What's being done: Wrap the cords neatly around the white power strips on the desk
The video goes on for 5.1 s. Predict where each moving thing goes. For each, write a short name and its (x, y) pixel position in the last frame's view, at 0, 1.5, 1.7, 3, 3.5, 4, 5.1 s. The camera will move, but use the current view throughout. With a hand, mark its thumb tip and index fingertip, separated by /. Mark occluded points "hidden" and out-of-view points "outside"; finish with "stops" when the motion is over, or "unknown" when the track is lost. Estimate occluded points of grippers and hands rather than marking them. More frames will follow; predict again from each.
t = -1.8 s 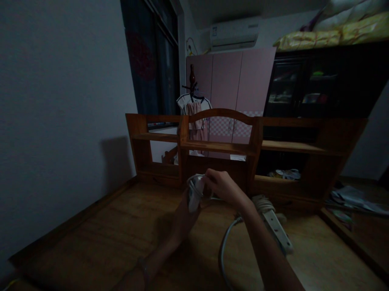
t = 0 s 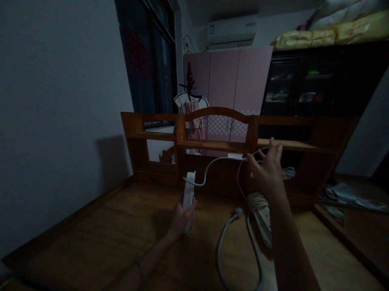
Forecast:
white power strip with gray cord: (188, 200) (170, 195) (175, 199) (197, 233) (196, 233) (194, 221) (185, 205)
left hand: (195, 201)/(191, 196) (169, 192)/(172, 189) (174, 193)/(179, 191) (202, 221)/(210, 229) unknown

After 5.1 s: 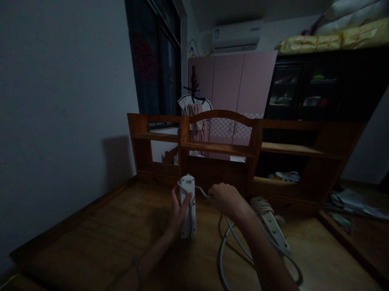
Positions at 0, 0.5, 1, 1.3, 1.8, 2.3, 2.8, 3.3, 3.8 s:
white power strip with gray cord: (188, 207) (189, 208) (187, 204) (197, 202) (216, 227) (192, 210) (185, 206) (197, 206) (209, 219)
right hand: (210, 199)/(212, 201) (215, 198)/(215, 201) (209, 202)/(209, 204) (218, 200)/(215, 203) (218, 212)/(219, 204) (209, 193)/(208, 196) (210, 194)/(211, 197) (208, 204)/(205, 209) (212, 201)/(210, 201)

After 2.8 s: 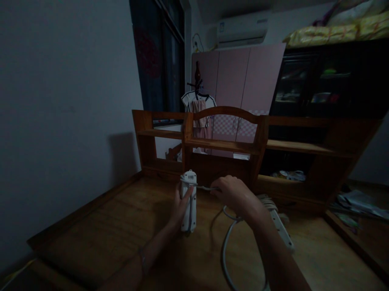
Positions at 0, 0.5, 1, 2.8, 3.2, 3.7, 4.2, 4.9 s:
white power strip with gray cord: (189, 201) (201, 202) (213, 215) (195, 194) (207, 212) (198, 197) (186, 201) (188, 201)
left hand: (191, 188)/(185, 181) (211, 203)/(205, 186) (216, 226)/(214, 205) (201, 201)/(195, 181) (212, 220)/(210, 205) (205, 205)/(199, 199) (194, 191)/(193, 195) (197, 194)/(190, 191)
right hand: (214, 191)/(215, 193) (212, 200)/(209, 205) (216, 197)/(214, 197) (206, 196)/(204, 197) (205, 203)/(210, 196) (206, 188)/(206, 194) (208, 191)/(208, 192) (205, 195)/(208, 201)

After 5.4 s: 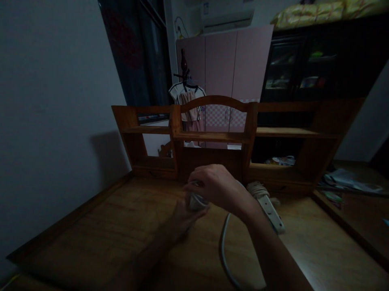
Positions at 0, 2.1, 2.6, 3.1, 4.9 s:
white power strip with gray cord: (195, 204) (184, 200) (192, 223) (201, 226) (191, 204)
left hand: (206, 209)/(200, 198) (185, 184)/(193, 194) unknown
right hand: (187, 188)/(193, 189) (216, 184)/(218, 184) (200, 187)/(199, 190) (198, 193)/(199, 191) (207, 197)/(203, 198)

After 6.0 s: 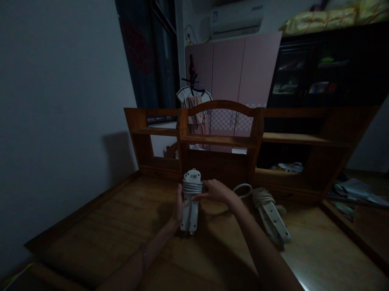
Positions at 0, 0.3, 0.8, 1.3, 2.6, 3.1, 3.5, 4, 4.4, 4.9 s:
white power strip with gray cord: (191, 201) (192, 197) (190, 196) (190, 193) (196, 203) (178, 184) (179, 188) (198, 215) (211, 216) (213, 208)
right hand: (196, 199)/(201, 190) (198, 188)/(202, 181) (197, 188)/(201, 181) (197, 186)/(199, 184) (215, 164)/(214, 178) (218, 164)/(217, 162) (204, 182)/(205, 183) (202, 196)/(206, 196) (201, 195)/(208, 190) (204, 192)/(208, 191)

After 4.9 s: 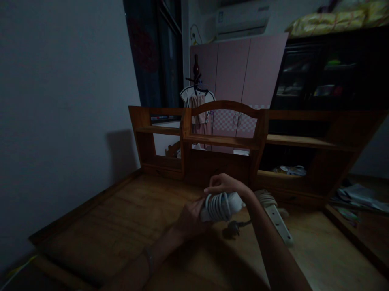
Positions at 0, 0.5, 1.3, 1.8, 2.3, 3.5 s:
white power strip with gray cord: (215, 209) (209, 200) (178, 190) (189, 190) (207, 219) (217, 224)
left hand: (213, 219)/(212, 200) (211, 208)/(206, 186) (183, 183)/(185, 189) (194, 189)/(191, 193) (217, 219)/(215, 213) unknown
right hand: (207, 192)/(211, 191) (211, 189)/(210, 188) (212, 188)/(212, 189) (204, 183)/(205, 188) (207, 194)/(206, 196) (207, 202)/(208, 196)

